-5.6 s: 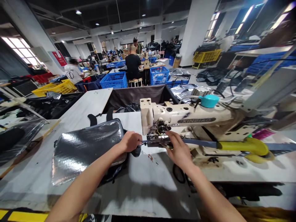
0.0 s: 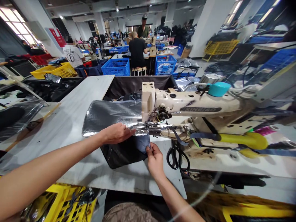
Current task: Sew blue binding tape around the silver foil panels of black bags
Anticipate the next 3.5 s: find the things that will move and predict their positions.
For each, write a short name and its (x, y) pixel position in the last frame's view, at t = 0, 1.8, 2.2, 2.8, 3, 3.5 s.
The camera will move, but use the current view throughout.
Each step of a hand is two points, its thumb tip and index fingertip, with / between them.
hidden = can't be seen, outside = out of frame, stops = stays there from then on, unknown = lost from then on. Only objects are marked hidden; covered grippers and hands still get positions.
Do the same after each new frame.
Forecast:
black bag with silver foil panel: (118, 126) (120, 160) (119, 160) (123, 151) (123, 143) (124, 137)
left hand: (125, 134)/(135, 132) (150, 210)/(157, 169) (141, 204)/(153, 185) (134, 181)/(147, 171) (138, 168)/(148, 160) (139, 159)/(148, 152)
right hand: (148, 146)/(145, 144) (148, 145)/(148, 141) (140, 197)/(137, 179) (147, 194)/(149, 172) (148, 178)/(150, 160) (148, 166)/(149, 152)

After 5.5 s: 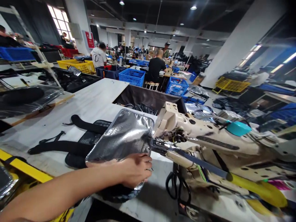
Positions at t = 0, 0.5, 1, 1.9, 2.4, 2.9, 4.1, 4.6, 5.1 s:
black bag with silver foil panel: (123, 142) (106, 147) (103, 147) (103, 146) (100, 149) (97, 151) (95, 161) (91, 165) (87, 169)
blue binding tape: (201, 163) (201, 163) (198, 163) (198, 163) (195, 160) (191, 158) (189, 155) (187, 153) (192, 157)
left hand: (148, 182)/(144, 176) (124, 197)/(121, 193) (115, 198)/(116, 194) (119, 191)/(116, 185) unknown

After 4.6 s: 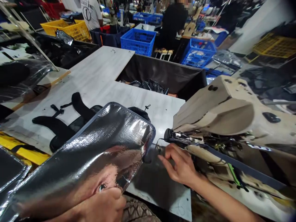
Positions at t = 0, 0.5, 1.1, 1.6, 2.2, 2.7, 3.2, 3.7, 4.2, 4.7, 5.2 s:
black bag with silver foil panel: (95, 160) (91, 167) (107, 190) (109, 170) (108, 170) (115, 171) (114, 170) (111, 171) (110, 171) (109, 175) (105, 172)
blue binding tape: (240, 166) (249, 173) (263, 178) (275, 186) (280, 186) (291, 188) (285, 186) (269, 178) (259, 173) (266, 175) (263, 174)
small metal thread snips: (159, 148) (163, 152) hidden hidden (178, 168) (158, 159) (160, 151) hidden hidden hidden hidden
right hand: (166, 156)/(169, 161) (159, 151)/(160, 155) (163, 150)/(165, 151) (177, 147)/(174, 148) (170, 158)/(173, 155) (152, 158)/(152, 146) (160, 145)/(155, 142) (156, 142)/(155, 143) (159, 149)/(157, 148) (157, 153)/(153, 153) (142, 157)/(145, 149)

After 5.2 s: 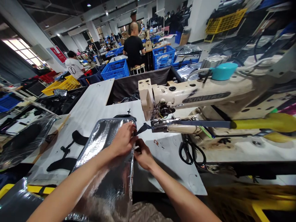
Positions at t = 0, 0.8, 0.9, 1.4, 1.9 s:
black bag with silver foil panel: (105, 166) (101, 167) (98, 167) (106, 161) (108, 166)
left hand: (136, 135)/(136, 133) (132, 161)/(133, 140) (129, 160)/(133, 141) (118, 148)/(123, 146) (140, 145)/(142, 136)
right hand: (132, 150)/(134, 144) (134, 148)/(131, 146) (135, 149)/(131, 145) (143, 146)/(139, 147) (141, 146)/(143, 148)

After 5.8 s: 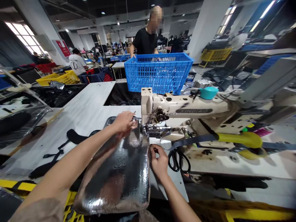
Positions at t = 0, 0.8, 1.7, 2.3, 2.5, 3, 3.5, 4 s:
black bag with silver foil panel: (118, 163) (124, 160) (127, 156) (122, 161) (121, 160) (124, 149) (122, 145) (125, 131)
left hand: (134, 121)/(134, 116) (135, 195)/(141, 171) (133, 210)/(153, 179) (150, 155)/(151, 142) (146, 155)/(150, 142) (146, 144)/(148, 136) (141, 180)/(150, 170) (139, 151)/(146, 148)
right hand: (151, 148)/(150, 146) (146, 140)/(143, 139) (145, 143)/(145, 133) (147, 150)/(146, 139) (147, 146)/(147, 137) (146, 140)/(146, 134) (148, 176)/(150, 160) (145, 154)/(147, 142)

